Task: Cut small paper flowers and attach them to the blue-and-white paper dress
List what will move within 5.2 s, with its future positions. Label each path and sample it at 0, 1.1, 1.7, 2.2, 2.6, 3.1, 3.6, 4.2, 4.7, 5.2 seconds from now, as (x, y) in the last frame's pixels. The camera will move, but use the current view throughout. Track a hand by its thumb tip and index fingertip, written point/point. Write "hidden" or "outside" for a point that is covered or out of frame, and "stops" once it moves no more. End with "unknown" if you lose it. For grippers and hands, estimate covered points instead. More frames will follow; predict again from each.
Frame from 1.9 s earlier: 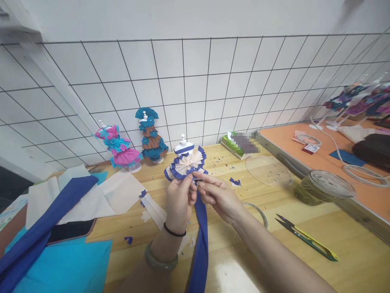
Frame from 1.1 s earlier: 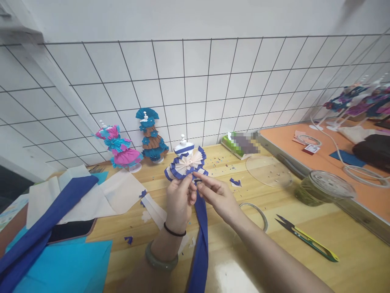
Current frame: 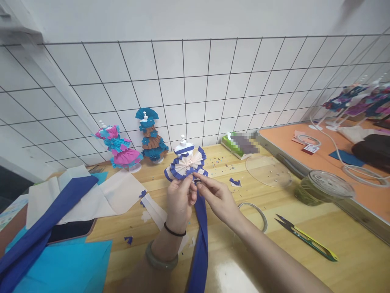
left hand: (194, 175)/(191, 184) (193, 175)/(191, 180) (193, 175)/(191, 180) (193, 175)/(192, 183) (192, 175)/(190, 182) (186, 177)/(187, 187) (177, 187)/(178, 186) (178, 190)/(177, 188) (154, 198)/(153, 195) (135, 204)/(137, 197)
right hand: (198, 185)/(192, 173) (199, 184)/(193, 172) (199, 184)/(193, 172) (198, 185)/(192, 172) (200, 183)/(194, 172) (214, 175)/(208, 165) (213, 178)/(211, 168) (204, 184)/(194, 175) (229, 192)/(222, 185) (246, 216)/(239, 211)

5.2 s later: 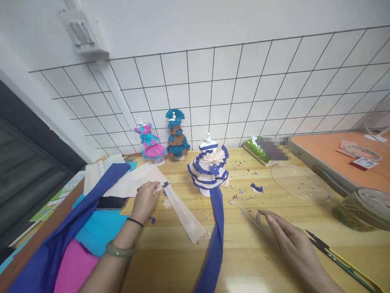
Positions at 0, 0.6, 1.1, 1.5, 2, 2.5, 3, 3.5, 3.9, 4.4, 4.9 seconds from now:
cream paper strip: (183, 214) (183, 214) (183, 214) (189, 230) (182, 234) (174, 254) stops
blue paper flower: hidden hidden (164, 183) (170, 193) (158, 195) (156, 195) (154, 198) (155, 198) (155, 200) (145, 197) (148, 204)
blue paper flower cutout piece: (165, 185) (162, 179) (172, 188) (178, 194) (162, 203) (160, 206) (158, 205) (158, 207) (158, 207) (166, 202) (165, 206)
left hand: (160, 190)/(162, 185) (158, 182)/(160, 181) (164, 187)/(161, 185) (168, 195)/(166, 193) (152, 202)/(157, 198) (150, 203)/(154, 199) (151, 204)/(154, 197) (153, 206)/(156, 204) (152, 206)/(155, 207) (144, 200)/(145, 200) (147, 203)/(145, 194)
right hand: (267, 220)/(259, 216) (267, 224)/(257, 216) (247, 225)/(237, 218) (176, 200)/(179, 184) (162, 203)/(165, 190) (160, 206)/(165, 193) (160, 205)/(165, 193) (160, 206)/(164, 194) (160, 207)/(163, 194) (170, 202)/(168, 191) (170, 209)/(160, 196)

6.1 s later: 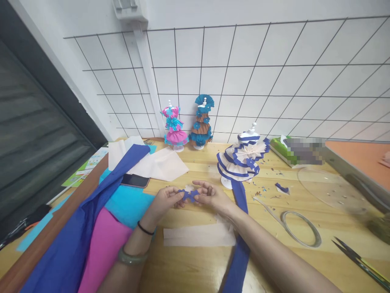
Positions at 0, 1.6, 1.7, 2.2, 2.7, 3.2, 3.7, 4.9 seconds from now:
yellow-green thread snips: (367, 267) (377, 259) (341, 250) (213, 216) (207, 210) (208, 210) (204, 206) (200, 201)
blue paper flower cutout piece: (189, 195) (198, 201) (197, 199) (197, 198) (198, 201) (199, 201) (196, 199) (186, 195)
left hand: (186, 193)/(183, 198) (203, 203)/(201, 202) (203, 202)/(201, 200) (200, 202)/(199, 202) (202, 204)/(198, 195) (202, 205)/(198, 196) (200, 203)/(196, 195) (192, 195)/(188, 190)
right hand: (194, 198)/(194, 183) (364, 258)/(357, 247) (337, 249)/(329, 240) (212, 216)/(211, 227) (208, 211)/(204, 221) (208, 208)/(203, 217) (206, 204)/(201, 213) (201, 199)/(198, 207)

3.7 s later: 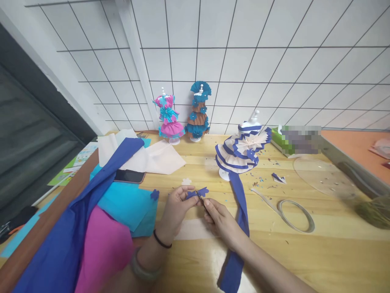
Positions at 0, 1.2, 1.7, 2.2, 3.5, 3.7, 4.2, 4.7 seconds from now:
yellow-green thread snips: (204, 203) (200, 198) (198, 205) (203, 218) (304, 250) stops
blue paper flower cutout piece: (194, 194) (184, 189) (188, 196) (182, 191) (186, 196) (186, 197) (189, 199) (186, 196)
blue paper flower: hidden hidden (196, 195) (193, 196) (201, 202) (206, 192) (197, 187) (199, 189)
cream paper flower: (186, 182) (186, 182) (186, 182) (186, 182) (186, 182) (186, 182) (193, 185) (198, 188)
left hand: (199, 197)/(194, 189) (190, 190)/(186, 185) (191, 190)/(190, 189) (193, 193)/(186, 184) (198, 200)/(193, 192) (197, 204)/(193, 192) (200, 210)/(196, 194) (194, 199)/(189, 189)
right hand: (205, 198)/(199, 207) (199, 193)/(196, 201) (198, 203)/(199, 214) (207, 218)/(204, 227) (203, 197)/(201, 188) (208, 190)/(205, 182) (202, 188)/(195, 177) (203, 188)/(197, 173)

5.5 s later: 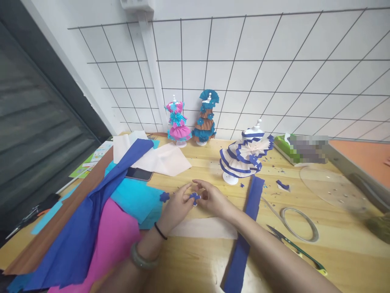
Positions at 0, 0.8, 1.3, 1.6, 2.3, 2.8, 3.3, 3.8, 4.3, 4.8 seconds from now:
blue paper flower cutout piece: (194, 197) (194, 201) (194, 204) (197, 206) (199, 209) (198, 211) (198, 215) (197, 209) (196, 207) (193, 208)
cream paper flower: (195, 202) (194, 207) (195, 210) (197, 212) (199, 216) hidden hidden hidden hidden hidden
cream paper flower: (220, 210) (220, 210) (219, 250) (220, 250) (219, 256) (203, 213) (200, 213) (197, 208) (195, 206) (194, 206)
left hand: (196, 198)/(193, 183) (196, 200)/(193, 186) (195, 204)/(193, 191) (198, 205)/(196, 192) (201, 209)/(200, 196) (201, 211)/(200, 195) (200, 212)/(198, 190) (179, 200)/(178, 187) (166, 198)/(165, 201) (166, 196)/(167, 197)
right hand: (200, 199)/(193, 181) (221, 205)/(211, 188) (224, 251)/(217, 240) (225, 252)/(211, 235) (230, 254)/(212, 227) (208, 210)/(204, 189) (200, 210)/(195, 193) (199, 204)/(197, 188) (196, 202)/(195, 188) (194, 203)/(192, 189)

